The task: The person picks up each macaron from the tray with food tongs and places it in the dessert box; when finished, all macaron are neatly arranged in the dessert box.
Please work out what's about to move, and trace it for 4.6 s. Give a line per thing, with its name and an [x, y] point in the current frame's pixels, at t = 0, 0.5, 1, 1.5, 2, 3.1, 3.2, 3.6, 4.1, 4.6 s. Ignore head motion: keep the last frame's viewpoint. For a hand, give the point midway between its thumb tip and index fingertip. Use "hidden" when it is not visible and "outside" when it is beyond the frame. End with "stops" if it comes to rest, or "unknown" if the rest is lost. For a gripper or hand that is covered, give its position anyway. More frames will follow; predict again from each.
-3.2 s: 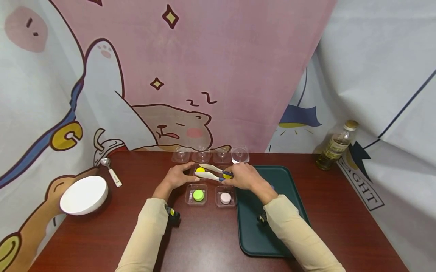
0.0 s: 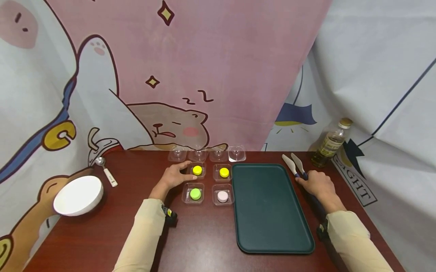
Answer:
clear plastic dessert box lid: [237, 153] [237, 153] [237, 153] [237, 153] [237, 153] [236, 153] [236, 153] [238, 151] [238, 151] [227, 153]
right hand: [308, 184] [307, 185] [308, 178] [281, 156] [261, 151] [248, 155] [248, 155] [252, 153] [251, 153] [239, 154]

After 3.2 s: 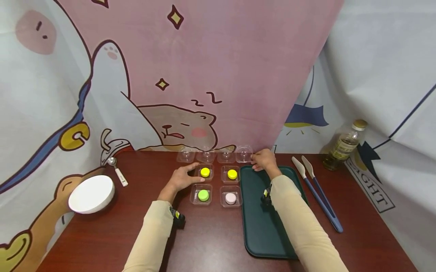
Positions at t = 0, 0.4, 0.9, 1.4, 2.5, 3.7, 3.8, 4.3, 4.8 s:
clear plastic dessert box lid: [244, 154] [247, 152] [246, 153] [235, 155] [218, 155] [208, 153] [207, 154] [206, 157] [204, 163]
right hand: [256, 157] [260, 155] [260, 154] [248, 156] [230, 157] [219, 153] [217, 154] [217, 157] [216, 163]

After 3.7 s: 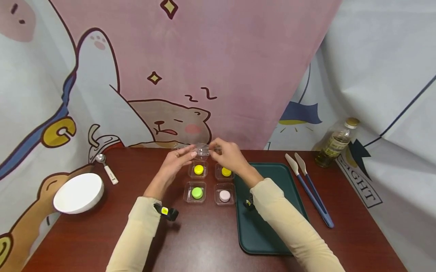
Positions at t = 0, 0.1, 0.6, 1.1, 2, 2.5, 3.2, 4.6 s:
clear plastic dessert box lid: [202, 150] [202, 151] [200, 155] [198, 160] [199, 168] stops
left hand: [199, 149] [199, 149] [199, 151] [198, 160] [199, 167] [199, 168] [199, 168] [173, 155]
right hand: [214, 151] [212, 151] [212, 154] [210, 161] [210, 169] [209, 170] [210, 170] [231, 172]

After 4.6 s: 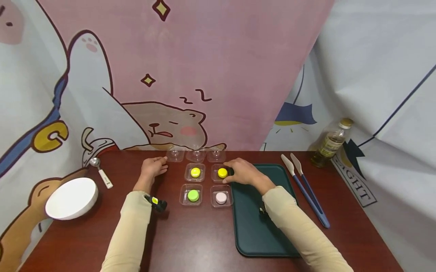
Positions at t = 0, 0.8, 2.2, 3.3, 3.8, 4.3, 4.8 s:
clear plastic dessert box lid: [176, 155] [176, 155] [198, 153] [218, 152] [221, 152] [221, 156] [222, 160]
left hand: [169, 158] [172, 161] [191, 154] [213, 156] [220, 153] [220, 154] [221, 157]
right hand: [227, 173] [228, 174] [228, 172] [229, 153] [234, 150] [235, 158] [235, 160]

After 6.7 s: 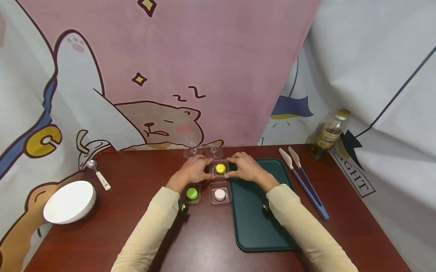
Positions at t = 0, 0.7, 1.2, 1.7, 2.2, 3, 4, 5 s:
clear plastic dessert box lid: [193, 151] [193, 151] [193, 151] [193, 151] [193, 151] [193, 151] [194, 151] [206, 146]
left hand: [219, 168] [218, 168] [218, 168] [212, 162] [181, 150] [186, 155] [189, 155] [198, 149]
right hand: [230, 167] [230, 169] [230, 169] [233, 169] [235, 176] [229, 191] stops

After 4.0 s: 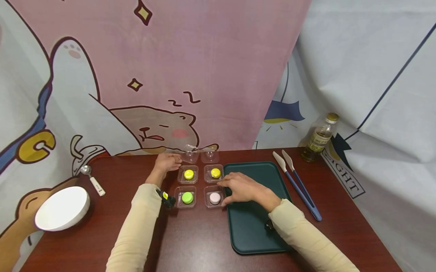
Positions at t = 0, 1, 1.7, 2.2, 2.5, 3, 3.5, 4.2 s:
clear plastic dessert box lid: [189, 155] [201, 149] [209, 165] [211, 169] [213, 169] [213, 171] [213, 175] [213, 184]
left hand: [184, 158] [193, 153] [200, 168] [203, 171] [208, 174] [212, 171] [213, 172] [214, 182]
right hand: [224, 195] [223, 195] [224, 194] [224, 177] [224, 168] [226, 164] [226, 171] [226, 181]

